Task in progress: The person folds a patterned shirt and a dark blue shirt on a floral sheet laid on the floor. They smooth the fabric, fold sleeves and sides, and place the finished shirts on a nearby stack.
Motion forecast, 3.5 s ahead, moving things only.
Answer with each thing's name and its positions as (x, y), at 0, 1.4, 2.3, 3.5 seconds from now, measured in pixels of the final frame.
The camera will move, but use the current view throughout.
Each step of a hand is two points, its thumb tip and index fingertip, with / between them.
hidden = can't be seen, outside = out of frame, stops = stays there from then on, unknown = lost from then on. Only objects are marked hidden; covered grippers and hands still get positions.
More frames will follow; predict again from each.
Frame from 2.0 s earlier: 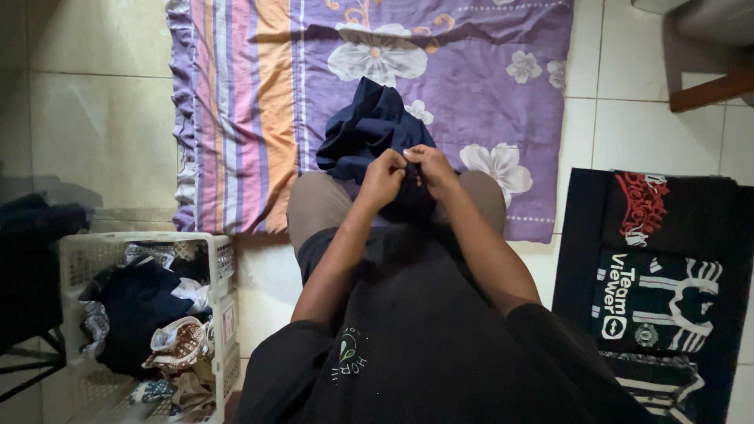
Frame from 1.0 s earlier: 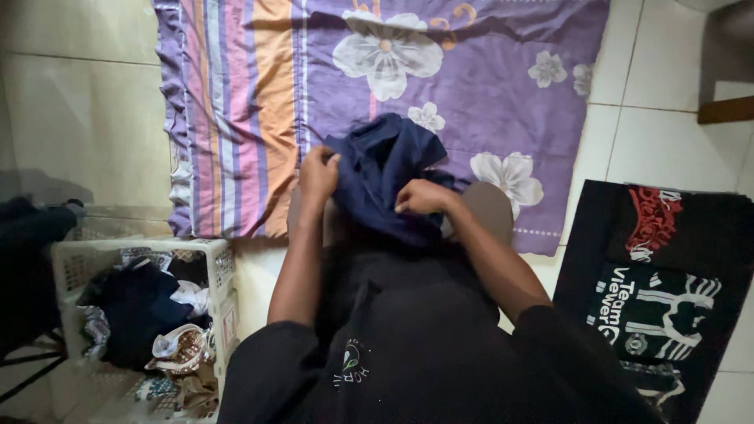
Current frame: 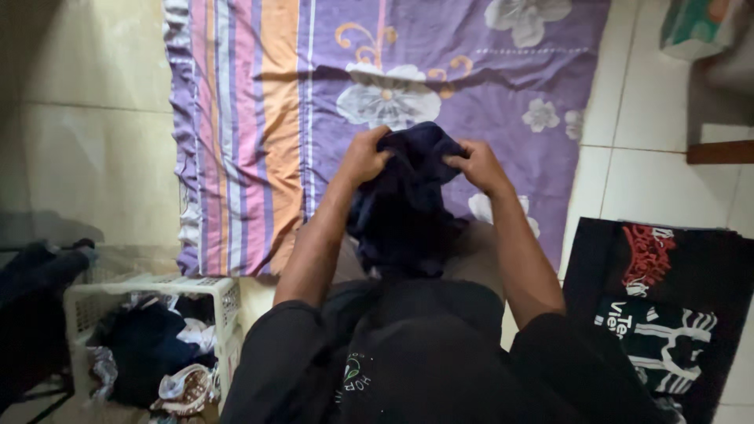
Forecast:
dark blue shirt: (406, 194) (424, 55) (517, 30) (506, 64)
left hand: (391, 155)/(391, 138) outside outside (400, 74)/(401, 51)
right hand: (443, 162)/(439, 154) outside outside outside

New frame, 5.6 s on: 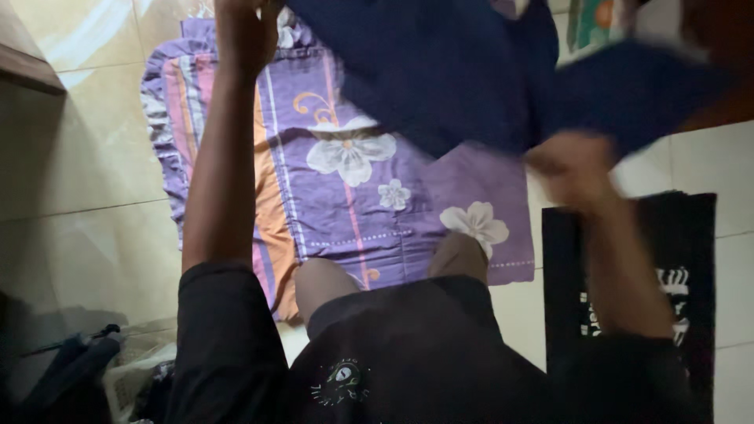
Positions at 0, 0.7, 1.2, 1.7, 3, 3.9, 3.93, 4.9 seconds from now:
dark blue shirt: (477, 77) (356, 130) (361, 151) (348, 153) (365, 159) (366, 176) (368, 176) (377, 181)
left hand: (271, 19)/(274, 16) (239, 110)/(231, 80) (360, 241)/(362, 210) (394, 224)/(398, 198) (290, 224)/(262, 221) (259, 277)/(265, 276) (263, 280)/(268, 277) (260, 242)/(252, 251)
right hand: (542, 162)/(529, 156) (257, 221)/(257, 204) (416, 208)/(414, 206) (469, 200)/(472, 202) (440, 185)/(441, 182) (521, 220)/(520, 217) (520, 223)/(518, 220) (507, 243)/(502, 237)

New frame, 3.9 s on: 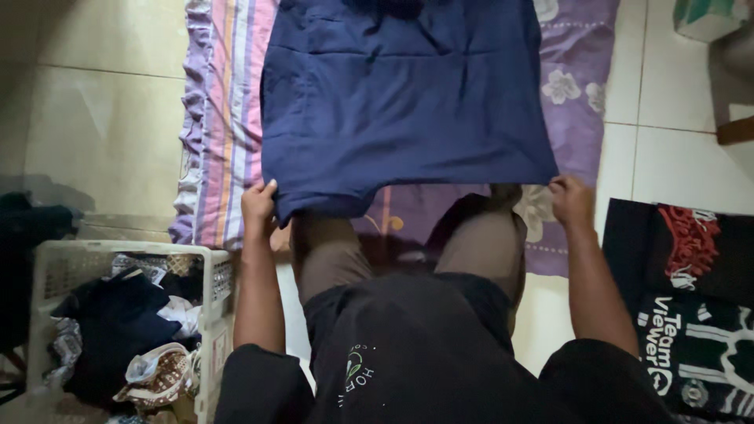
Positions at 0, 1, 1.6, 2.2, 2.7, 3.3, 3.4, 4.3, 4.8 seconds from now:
dark blue shirt: (403, 94) (409, 111) (395, 110) (386, 96) (369, 91) (375, 97) (376, 98) (377, 117) (386, 125)
left hand: (273, 181)/(278, 181) (276, 152)/(266, 160) (406, 215)/(407, 193) (452, 118)/(443, 86) (447, 84)/(444, 85) (447, 59)/(449, 71) (454, 57)/(454, 71) (450, 102)/(438, 75) (371, 42)/(368, 40)
right hand: (551, 182)/(550, 179) (530, 204)/(526, 198) (541, 208)/(533, 201) (527, 75)/(530, 78) (451, 110)/(448, 94) (513, 124)/(519, 136) (514, 130)/(520, 140) (500, 50)/(510, 49) (515, 42)/(521, 40)

